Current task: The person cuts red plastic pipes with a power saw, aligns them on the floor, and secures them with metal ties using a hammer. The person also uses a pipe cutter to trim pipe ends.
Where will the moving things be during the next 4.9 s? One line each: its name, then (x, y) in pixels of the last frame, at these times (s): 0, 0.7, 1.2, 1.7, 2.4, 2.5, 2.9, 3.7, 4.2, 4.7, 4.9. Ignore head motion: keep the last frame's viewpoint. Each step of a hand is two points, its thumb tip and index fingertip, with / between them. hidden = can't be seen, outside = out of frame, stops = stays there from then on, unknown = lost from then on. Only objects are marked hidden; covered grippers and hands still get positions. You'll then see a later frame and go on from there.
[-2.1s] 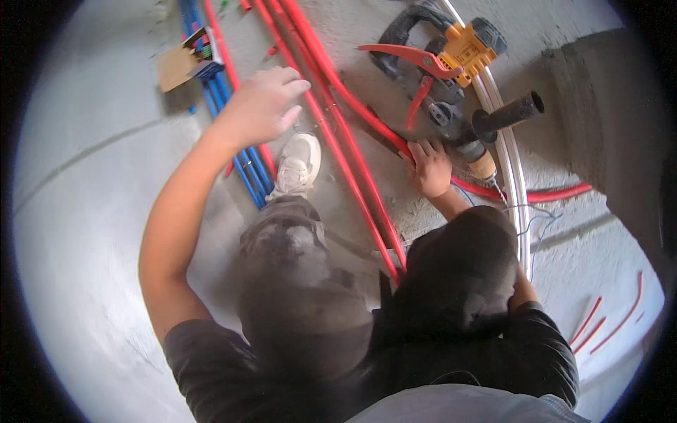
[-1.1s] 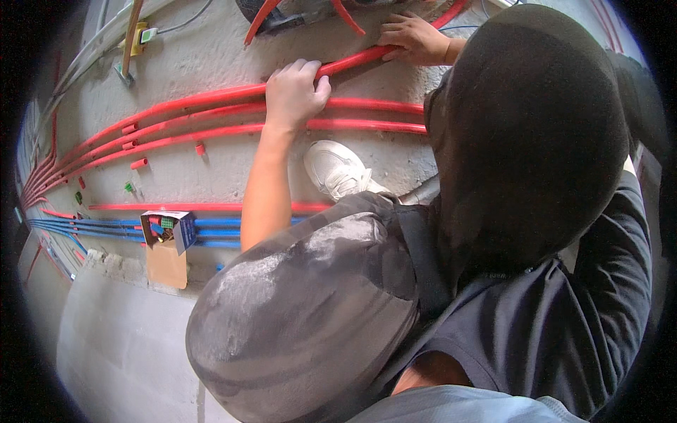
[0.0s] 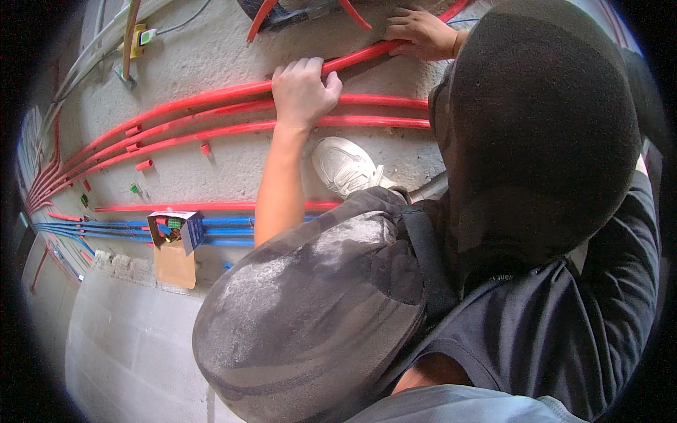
red plastic pipe section: (299, 79) (293, 91) (219, 117) (150, 134) (123, 143) (122, 146) (166, 98) (196, 90) (205, 94) (221, 94) (211, 160)
red pipe cutter: (269, 7) (269, 7) (269, 7) (269, 7) (278, 200) (284, 187) (281, 61) (277, 63) (283, 64) (289, 68) (342, 86)
curved red plastic pipe: (455, 11) outside outside stops
metal bending spring with wire: hidden hidden (512, 55) (529, 54) (556, 55) stops
left hand: (333, 73)/(320, 67) (333, 71)/(322, 70) (260, 111)/(246, 97) (161, 96)/(158, 99) (117, 121)/(121, 121) (118, 119)/(121, 119) (185, 60)/(180, 62) (221, 53)/(217, 58) (237, 58)/(229, 51) (264, 62)/(250, 58) (284, 94)/(268, 85)
right hand: (396, 53)/(388, 38) (410, 42)/(402, 26) (594, 74)/(589, 54) (339, 23)/(363, 11) (315, 208)/(305, 197) (314, 206)/(307, 199) (311, 125)/(284, 58) (300, 111)/(276, 65) (295, 104)/(294, 75) (299, 103)/(320, 90) (360, 122)/(371, 111)

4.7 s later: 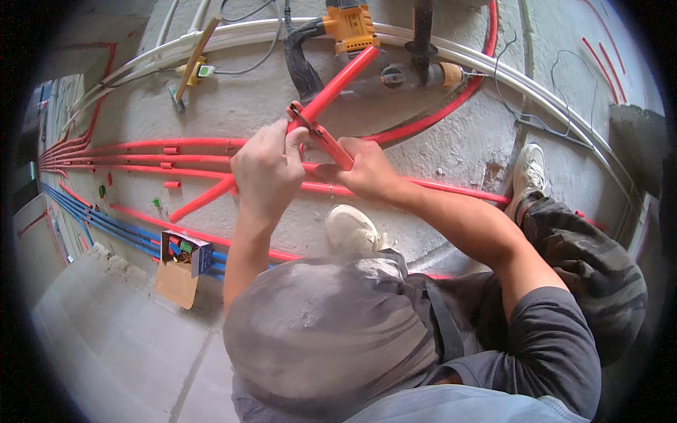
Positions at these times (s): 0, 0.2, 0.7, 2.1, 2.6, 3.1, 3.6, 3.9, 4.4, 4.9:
red plastic pipe section: (270, 148) (248, 198) (251, 182) (252, 158) (249, 143) (268, 153) (268, 153) (273, 148) stops
red pipe cutter: (323, 140) (362, 162) (433, 222) stops
curved red plastic pipe: (473, 87) (473, 87) (473, 87) (461, 95) (464, 94) (462, 94) (452, 93) (453, 91) (452, 90) (459, 91)
left hand: (307, 132)/(297, 126) (316, 161)/(305, 150) (350, 180)/(349, 163) (217, 137)/(238, 156) (214, 117)/(239, 138) (238, 131)/(258, 149) (202, 151)/(215, 143) (210, 135)/(221, 136) (223, 132)/(205, 137) (213, 133)/(201, 138)
right hand: (326, 171)/(344, 162) (373, 195)/(383, 186) (357, 182)/(356, 174) (359, 160)/(359, 144) (357, 159)/(358, 143) (359, 157)/(357, 144) (355, 154)/(353, 142) (355, 151)/(354, 139) (353, 148)/(349, 135) (357, 149)/(351, 134)

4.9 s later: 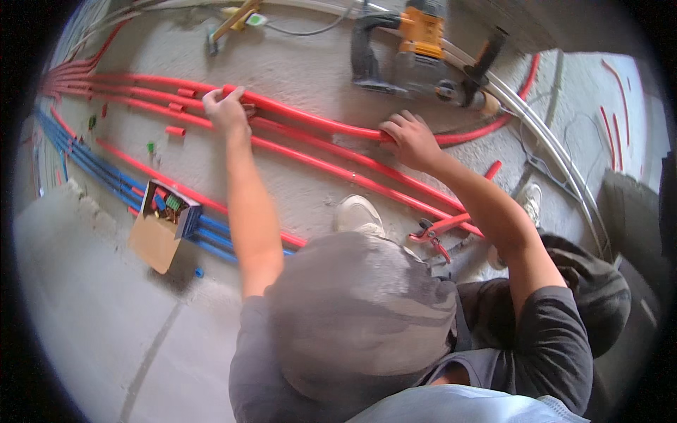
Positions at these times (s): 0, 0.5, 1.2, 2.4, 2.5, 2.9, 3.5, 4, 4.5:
red plastic pipe section: (301, 118) (291, 116) (290, 118) (268, 121) (270, 117) (278, 116) (262, 105) stops
red pipe cutter: (437, 232) (448, 228) (477, 174) (453, 62) (432, 69) (407, 25) (283, 83) stops
curved red plastic pipe: (501, 123) (335, 81) stops
left hand: (239, 87)/(223, 88) (231, 91)/(216, 90) (234, 93)/(221, 95) (234, 104)/(230, 104) (236, 104)/(230, 104) (240, 103)/(236, 104) (244, 97)/(237, 101) (241, 103)/(242, 90) (244, 104)/(244, 92)
right hand: (384, 145)/(383, 129) (465, 226)/(467, 210) (507, 180)/(525, 160) (493, 77)/(499, 88) (471, 84)/(476, 111) (444, 69)/(432, 84) (276, 109)/(299, 113) stops

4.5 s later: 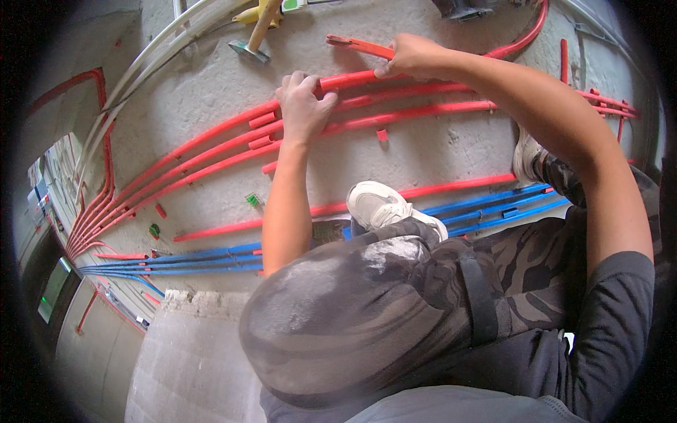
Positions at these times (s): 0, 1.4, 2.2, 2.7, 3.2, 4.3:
red plastic pipe section: (349, 80) (361, 106) (356, 81) (360, 74) (361, 71) (378, 66)
red pipe cutter: (368, 48) (386, 89) (372, 122) (353, 121) (344, 111) (350, 116)
left hand: (332, 94)/(320, 84) (327, 82)/(320, 69) (326, 77)/(321, 79) (326, 79)/(320, 78) (324, 79)/(322, 76) (312, 88)/(314, 80)
right hand: (377, 75)/(401, 72) (414, 103)/(411, 88) (359, 165)/(375, 143) (337, 158)/(358, 127) (327, 135)/(350, 120) (336, 135)/(353, 145)

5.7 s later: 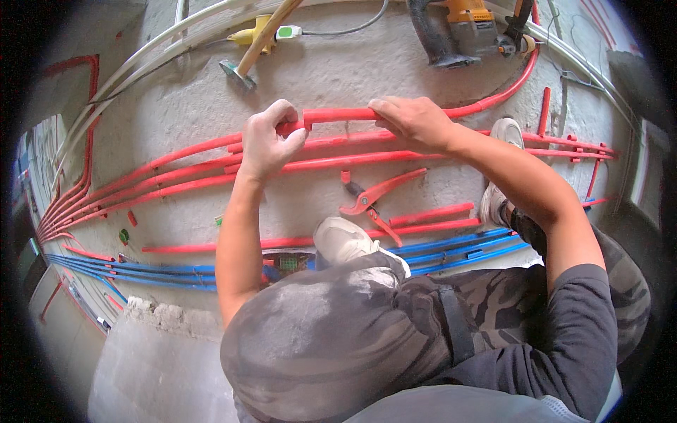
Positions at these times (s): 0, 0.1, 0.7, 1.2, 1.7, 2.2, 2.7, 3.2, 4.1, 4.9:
red plastic pipe section: (376, 114) (375, 116) (377, 125) (377, 123) (373, 128) (377, 116) (382, 110) (390, 116) (381, 111) (379, 119)
long red plastic pipe: (212, 144) (212, 144) (204, 148) (205, 148) (204, 149) (213, 141) (215, 138) (224, 135) (225, 134) (224, 140)
left hand: (302, 129)/(292, 123) (301, 130)/(291, 124) (296, 137)/(286, 130) (298, 138)/(289, 131) (302, 135)/(294, 134) (316, 124)/(310, 112) (317, 114)/(311, 102) (327, 114)/(316, 107) (350, 123)/(355, 123) (324, 132)/(314, 115)
right hand: (382, 126)/(373, 108) (383, 127)/(373, 109) (387, 137)/(380, 119) (386, 133)/(376, 117) (383, 134)/(378, 123) (374, 125)/(373, 112) (379, 116)/(395, 113) (377, 123)/(391, 117) (375, 119)/(384, 108) (377, 127)/(375, 113)

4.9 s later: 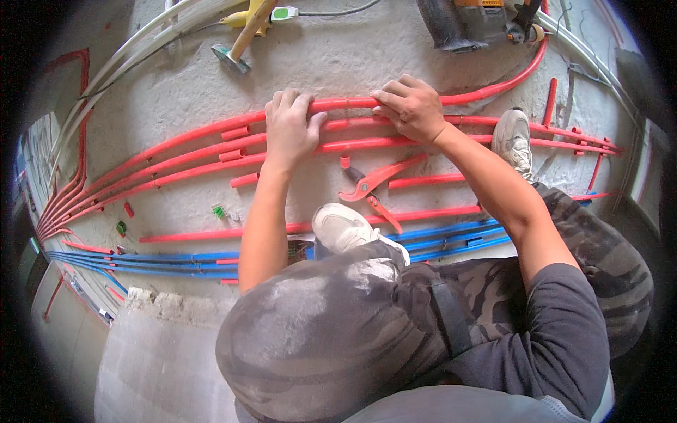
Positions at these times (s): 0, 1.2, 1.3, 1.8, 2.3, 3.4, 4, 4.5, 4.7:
red plastic pipe section: (379, 103) (397, 100) (392, 103) (393, 103) (391, 102) (398, 102) (384, 101) (386, 101) (391, 103)
curved red plastic pipe: (531, 70) (531, 65) (525, 67) (526, 67) (526, 65) (527, 73) (524, 59) stops
left hand: (322, 116)/(311, 98) (320, 113)/(319, 101) (322, 113)/(319, 103) (334, 112)/(321, 109) (336, 112)/(321, 107) (332, 112)/(316, 108) (327, 113)/(309, 108) (330, 112)/(314, 108) (336, 113)/(320, 112)
right hand: (377, 111)/(376, 96) (431, 95)/(425, 82) (431, 99)/(427, 86) (426, 92)/(423, 80) (430, 112)/(433, 97) (424, 118)/(428, 100) (475, 102)/(469, 84) (446, 105)/(452, 90) (446, 108)/(454, 93)

